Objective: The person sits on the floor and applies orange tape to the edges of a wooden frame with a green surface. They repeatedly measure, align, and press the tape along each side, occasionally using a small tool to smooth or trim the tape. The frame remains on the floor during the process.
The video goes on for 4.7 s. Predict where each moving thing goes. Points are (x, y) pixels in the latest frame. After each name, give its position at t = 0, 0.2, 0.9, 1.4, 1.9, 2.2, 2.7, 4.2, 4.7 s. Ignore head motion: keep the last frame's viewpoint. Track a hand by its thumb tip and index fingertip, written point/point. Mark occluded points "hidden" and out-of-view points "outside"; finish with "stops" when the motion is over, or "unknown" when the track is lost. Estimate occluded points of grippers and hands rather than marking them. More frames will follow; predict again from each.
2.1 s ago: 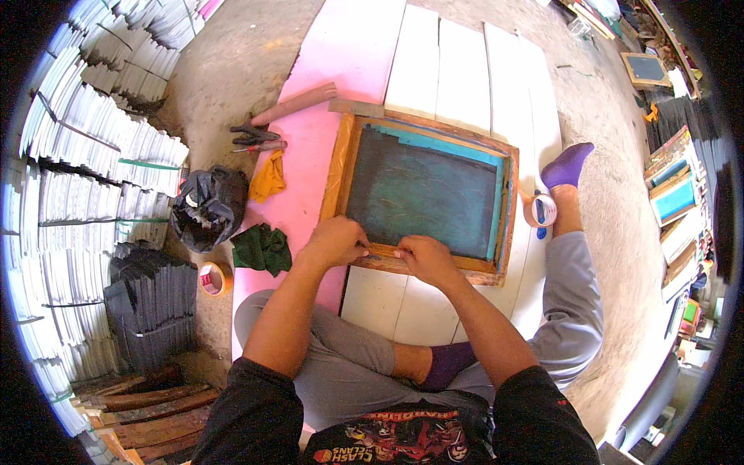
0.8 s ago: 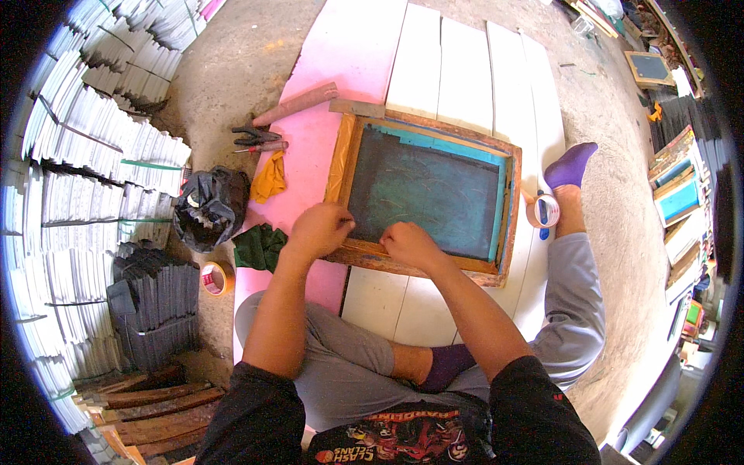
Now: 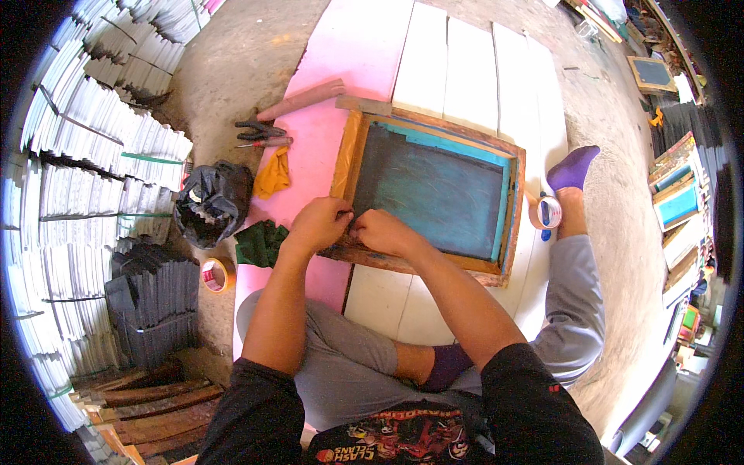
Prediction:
left hand: (350, 216)/(347, 212) (357, 220)/(353, 216) (409, 278)/(410, 252) (456, 283)/(456, 262) (467, 281)/(467, 260) (470, 281)/(471, 263) (450, 280)/(449, 258) (394, 265)/(392, 243) (378, 263)/(369, 242)
right hand: (357, 235)/(359, 234) (399, 244)/(400, 245) (476, 263)/(479, 263) (500, 268)/(493, 263) (492, 258)/(491, 253) (492, 262)/(490, 259) (463, 279)/(469, 264) (451, 250)/(453, 248) (466, 253)/(468, 253)

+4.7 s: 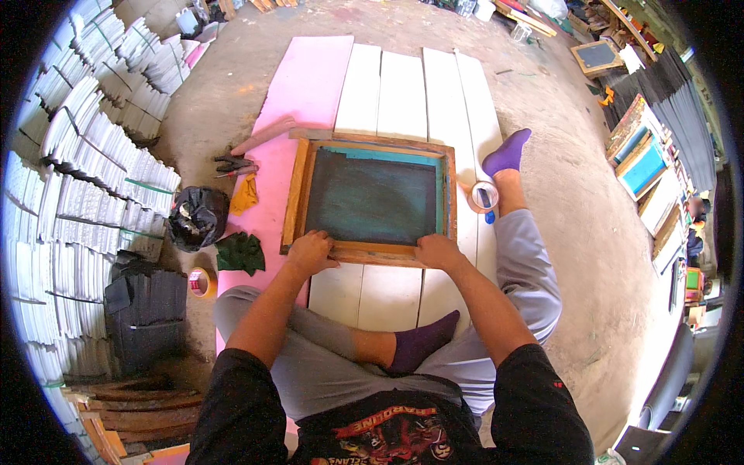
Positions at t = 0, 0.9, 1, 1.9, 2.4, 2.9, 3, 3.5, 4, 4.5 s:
left hand: (338, 266)/(329, 248) (322, 259)/(318, 250) (319, 262)/(317, 252) (315, 261)/(311, 250) (301, 251)/(297, 244) (296, 236)/(284, 240) (301, 239)/(287, 242) (303, 243)/(291, 240) (301, 246)/(287, 243) (300, 248)/(286, 245)
right hand: (419, 249)/(423, 251) (328, 267)/(333, 251) (335, 268)/(339, 251) (414, 271)/(425, 256) (419, 271)/(432, 259) (391, 273)/(404, 257) (373, 272)/(385, 253) (308, 268)/(313, 246) (334, 271)/(342, 251) (337, 259)/(346, 255)

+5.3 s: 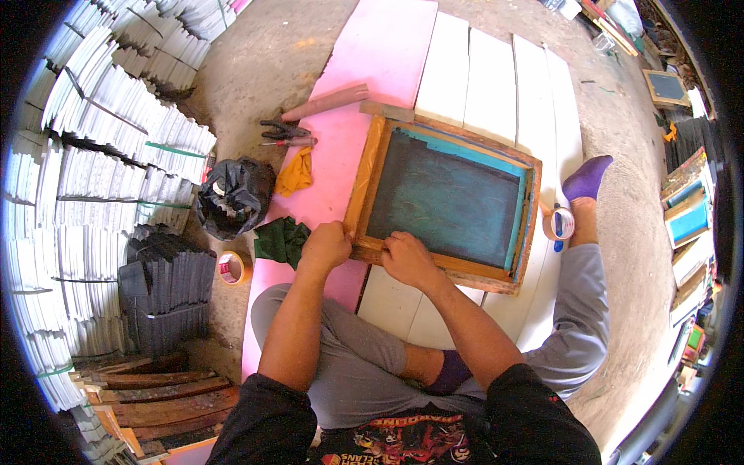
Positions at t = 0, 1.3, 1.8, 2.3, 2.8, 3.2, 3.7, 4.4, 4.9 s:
left hand: (352, 234)/(340, 235) (351, 230)/(338, 237) (352, 227)/(339, 235) (350, 226)/(336, 231) (343, 219)/(336, 221) (341, 222)/(336, 223) (352, 218)/(341, 214) (469, 283)/(466, 271) (481, 290)/(477, 276)
right hand: (386, 255)/(391, 252) (376, 245)/(374, 246) (402, 253)/(405, 254) (413, 250)/(413, 247) (399, 258)/(403, 254) (368, 257)/(372, 251) (400, 254)/(403, 252) (508, 277)/(509, 274) (505, 275)/(505, 274)

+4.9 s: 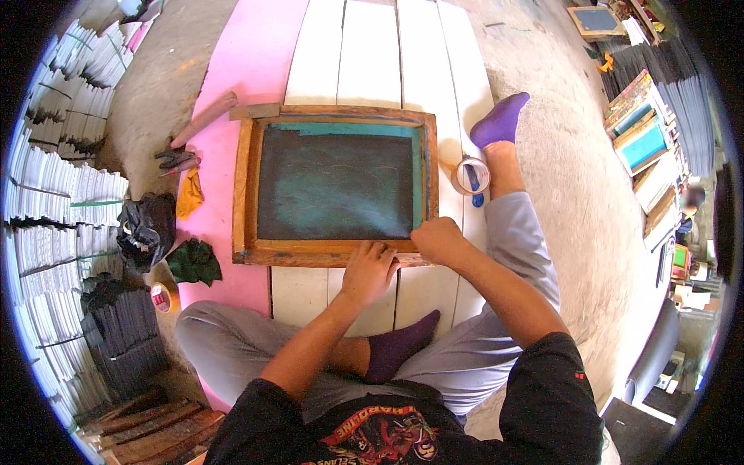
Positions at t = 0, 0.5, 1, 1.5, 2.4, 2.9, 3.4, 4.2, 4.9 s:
roll of orange-brown packing tape: (471, 176) (471, 176) (471, 176) (471, 176) (457, 174) (402, 256) (389, 272) (455, 267) (460, 266)
left hand: (400, 266)/(392, 252) (357, 266)/(346, 248) (319, 264)/(307, 247) (320, 261)/(308, 244) (353, 242)/(339, 224) (395, 230)/(381, 220) (344, 231)/(333, 231) (250, 246)/(248, 251) (261, 251)/(257, 255)
right hand: (426, 244)/(427, 242) (404, 247)/(409, 243) (388, 262)/(409, 246) (339, 268)/(349, 244) (448, 170)/(447, 168) (386, 233)/(389, 218) (389, 266)/(392, 232) (448, 271)/(458, 246) (447, 274)/(452, 252)

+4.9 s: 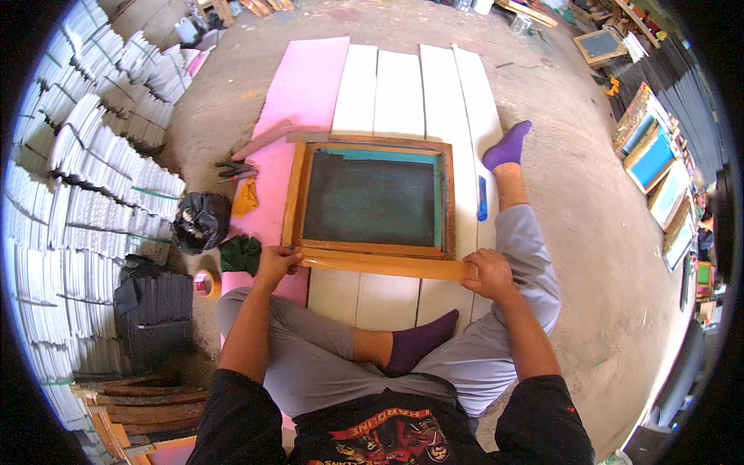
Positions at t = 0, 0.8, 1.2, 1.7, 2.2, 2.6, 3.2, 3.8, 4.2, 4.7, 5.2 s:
roll of orange-brown packing tape: (474, 272) (471, 262) (473, 263) (466, 263) (463, 260) (474, 259) stops
blue utility knife: (481, 199) (481, 199) (481, 199) (481, 199) (481, 199) (481, 199) (484, 192) (486, 196) (459, 267) (453, 267) (450, 266)
strip of orange-brown tape: (381, 266) (376, 256) (379, 256) (376, 256) (374, 254) stops
left hand: (302, 255)/(297, 259) (296, 250)/(292, 253) (296, 251)/(292, 254) (300, 251)/(296, 252) (297, 249)/(289, 248) stops
right hand: (464, 282)/(468, 262) (454, 277)/(460, 257) (460, 276)/(465, 257) (461, 276)/(464, 262) (454, 274)/(457, 259) (437, 282)/(448, 251) (468, 210)/(479, 206) (477, 210)/(483, 202) (453, 275)/(461, 267) (445, 279)/(457, 255) (444, 278)/(454, 253)

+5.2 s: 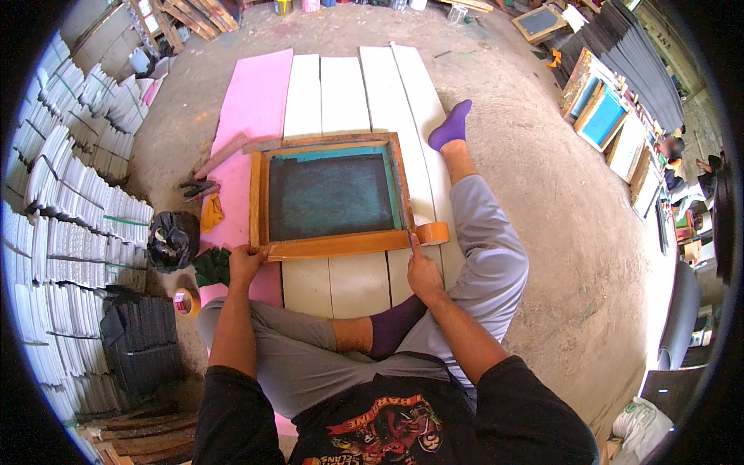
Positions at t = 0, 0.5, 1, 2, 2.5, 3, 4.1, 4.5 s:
roll of orange-brown packing tape: (434, 232) (434, 232) (434, 232) (432, 234) (441, 220) (432, 164) stops
blue utility knife: (413, 243) (413, 244) (413, 245) (428, 216) (450, 210) (427, 172) (420, 194) (420, 194)
strip of orange-brown tape: (338, 245) (339, 244) (337, 244) (341, 246) (335, 248) (333, 251) (323, 223) (324, 217)
left hand: (265, 252)/(257, 255) (264, 249)/(258, 253) (264, 251)/(257, 251) (264, 253)/(255, 256) (262, 255)/(256, 258) (260, 258)/(255, 261) (235, 222)/(230, 226) (238, 219)/(236, 222)
right hand: (412, 259)/(416, 234) (413, 266)/(418, 237) (415, 271)/(417, 244) (423, 227)/(431, 215) (442, 223)/(448, 218) (426, 182)/(431, 169) (409, 222)/(410, 217) (417, 209)/(418, 208)

